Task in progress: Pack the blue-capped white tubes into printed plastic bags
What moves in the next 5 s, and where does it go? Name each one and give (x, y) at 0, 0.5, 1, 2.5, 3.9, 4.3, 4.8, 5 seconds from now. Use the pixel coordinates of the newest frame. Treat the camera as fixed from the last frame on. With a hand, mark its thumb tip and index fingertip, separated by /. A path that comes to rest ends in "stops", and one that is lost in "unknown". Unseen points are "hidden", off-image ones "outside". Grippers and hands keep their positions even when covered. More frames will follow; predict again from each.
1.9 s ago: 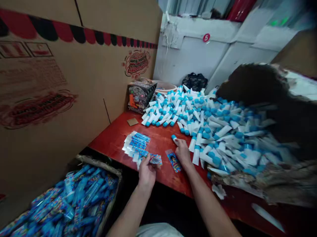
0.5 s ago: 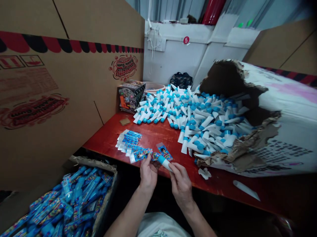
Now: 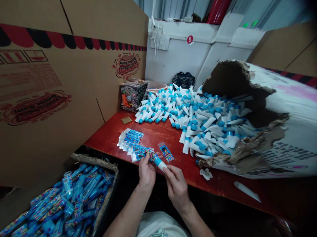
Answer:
white tube with blue cap: (162, 165) (162, 166) (163, 163) (155, 164) hidden hidden hidden hidden
blue printed plastic bag: (151, 156) (151, 153) (152, 151) (155, 164) hidden hidden hidden hidden
crumpled white tissue: (206, 174) (206, 174) (206, 174) (206, 174) (206, 169) (187, 175) (197, 175) (204, 170)
left hand: (150, 152)/(152, 152) (154, 155)/(156, 155) (156, 154)/(163, 156) (155, 162)/(162, 163) (129, 175)/(125, 167) (187, 180)/(188, 179) (197, 179)/(198, 179) (191, 178)/(196, 170)
right hand: (169, 177)/(164, 167) (168, 174)/(166, 164) (167, 169)/(166, 159) (160, 172)/(162, 180) (207, 173)/(205, 173) (185, 178)/(184, 179) (199, 175)/(198, 177) (205, 176)/(201, 170)

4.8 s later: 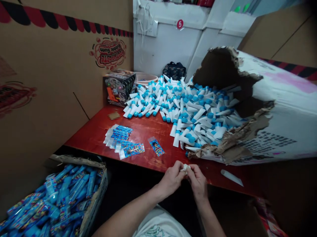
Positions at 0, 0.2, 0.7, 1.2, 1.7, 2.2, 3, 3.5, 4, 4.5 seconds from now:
crumpled white tissue: (185, 169) (192, 163) stops
blue printed plastic bag: (157, 147) (157, 147) (156, 147) (158, 165) (156, 165) (154, 150) (158, 133) (141, 128) (133, 129) (128, 132)
blue printed plastic bag: hidden hidden hidden hidden (158, 171) (154, 161) (144, 130) stops
left hand: (185, 172)/(187, 172) (180, 171)/(185, 164) (157, 165)/(160, 164) (155, 181)/(157, 178) (155, 165)/(157, 167) (151, 150)/(154, 154) (137, 129)/(138, 124) (139, 128)/(141, 128) (126, 123)/(128, 126) (123, 125)/(125, 129)
right hand: (188, 168)/(187, 170) (193, 168)/(191, 163) (163, 159)/(162, 152) (163, 169)/(160, 169) (160, 169)/(160, 171) (155, 152)/(156, 155) (163, 133)/(163, 138) (143, 129)/(144, 133) (142, 118)/(141, 119) (147, 120)/(147, 120)

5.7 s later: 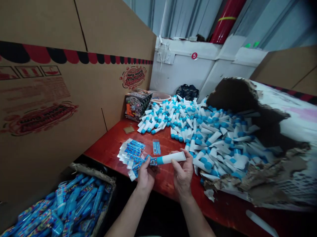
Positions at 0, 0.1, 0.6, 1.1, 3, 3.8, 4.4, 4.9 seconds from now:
white tube with blue cap: (171, 158) (172, 161) (162, 169) (159, 167) hidden hidden hidden hidden
bunch of white tubes with blue caps: (215, 132) (215, 132) (215, 132) (215, 132) (220, 131) (192, 134) (176, 140) (180, 140)
left hand: (151, 157)/(151, 160) (151, 157)/(152, 160) (150, 158)/(156, 158) (157, 164)/(159, 162) unknown
right hand: (174, 159)/(182, 151) (173, 162)/(181, 155) (165, 173)/(167, 169) (161, 172)/(161, 172) (229, 125)/(237, 126) (190, 128)/(194, 121) (176, 133)/(176, 130) (154, 149)/(156, 148)

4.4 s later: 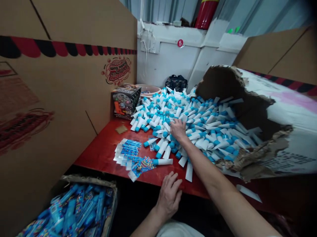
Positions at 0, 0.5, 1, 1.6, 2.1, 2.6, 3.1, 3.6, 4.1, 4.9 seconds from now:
blue printed plastic bag: hidden hidden (151, 141) (160, 169) (154, 176) (144, 173) (142, 176) (145, 181) (144, 178) (149, 183)
white tube with blue cap: (162, 162) (162, 162) (162, 162) (162, 162) (162, 162) (160, 165) (161, 179) (161, 184) (159, 184) (149, 183)
left hand: (178, 192)/(182, 180) (173, 192)/(178, 185) (150, 173)/(151, 168) (157, 171)/(155, 165) (157, 174)/(155, 170) (139, 172)/(139, 171) (139, 175)/(139, 174) (139, 177)/(138, 173) (151, 179)/(157, 177) (153, 180)/(154, 180)
right hand: (171, 127)/(170, 124) (150, 146)/(152, 144) (155, 144)/(154, 147) (166, 173)/(163, 172) (160, 174)/(166, 183) (164, 170)/(164, 167) (169, 189)/(165, 183) (172, 194)/(167, 187) (164, 192)/(161, 188) (161, 194)/(162, 200)

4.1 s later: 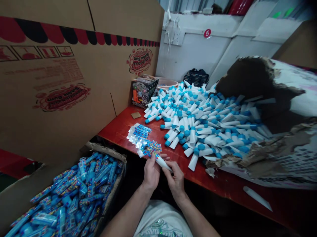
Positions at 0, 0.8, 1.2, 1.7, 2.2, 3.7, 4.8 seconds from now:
blue printed plastic bag: (150, 155) (154, 161) (145, 162) (116, 165) hidden hidden hidden
white tube with blue cap: (162, 163) (154, 161) (145, 162) (116, 165) hidden hidden hidden
blue printed plastic bag: hidden hidden hidden (147, 147) (153, 154) (160, 154) (157, 155)
left hand: (155, 154)/(161, 155) (157, 157)/(158, 157) (149, 160)/(149, 160) (119, 160)/(119, 159) (122, 168)/(122, 165) (159, 154)/(160, 153) (152, 149)/(152, 151)
right hand: (165, 168)/(163, 164) (162, 169)/(163, 175) (153, 168)/(151, 171) (147, 155)/(146, 148) (154, 162)/(150, 157) (167, 161)/(165, 153) (170, 151)/(169, 146)

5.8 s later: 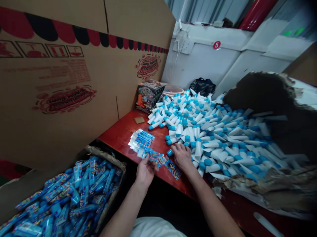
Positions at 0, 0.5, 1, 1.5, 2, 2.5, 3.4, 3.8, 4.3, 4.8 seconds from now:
blue printed plastic bag: (154, 161) (151, 160) (154, 165) (157, 160) (156, 161) (163, 164) (158, 177) (118, 173) (129, 181) (139, 193)
white tube with blue cap: (174, 151) (163, 170) (171, 173) (168, 173) (165, 172) (167, 170) (158, 177) (118, 173) (129, 181) (140, 192)
left hand: (151, 153)/(152, 158) (150, 154)/(151, 155) (151, 158)/(152, 157) (158, 162)/(161, 161) (156, 161)/(160, 160) (165, 165)/(167, 162) (155, 171)/(159, 171) (114, 169)/(119, 167) (131, 175)/(134, 173) (142, 185)/(144, 188)
right hand: (171, 152)/(172, 148) (161, 176)/(158, 164) (172, 178)/(169, 164) (169, 178)/(167, 164) (168, 174)/(166, 169) (169, 173)/(168, 174) (165, 184)/(163, 192) (174, 173)/(174, 172) (153, 188)/(152, 174) (147, 200)/(141, 194)

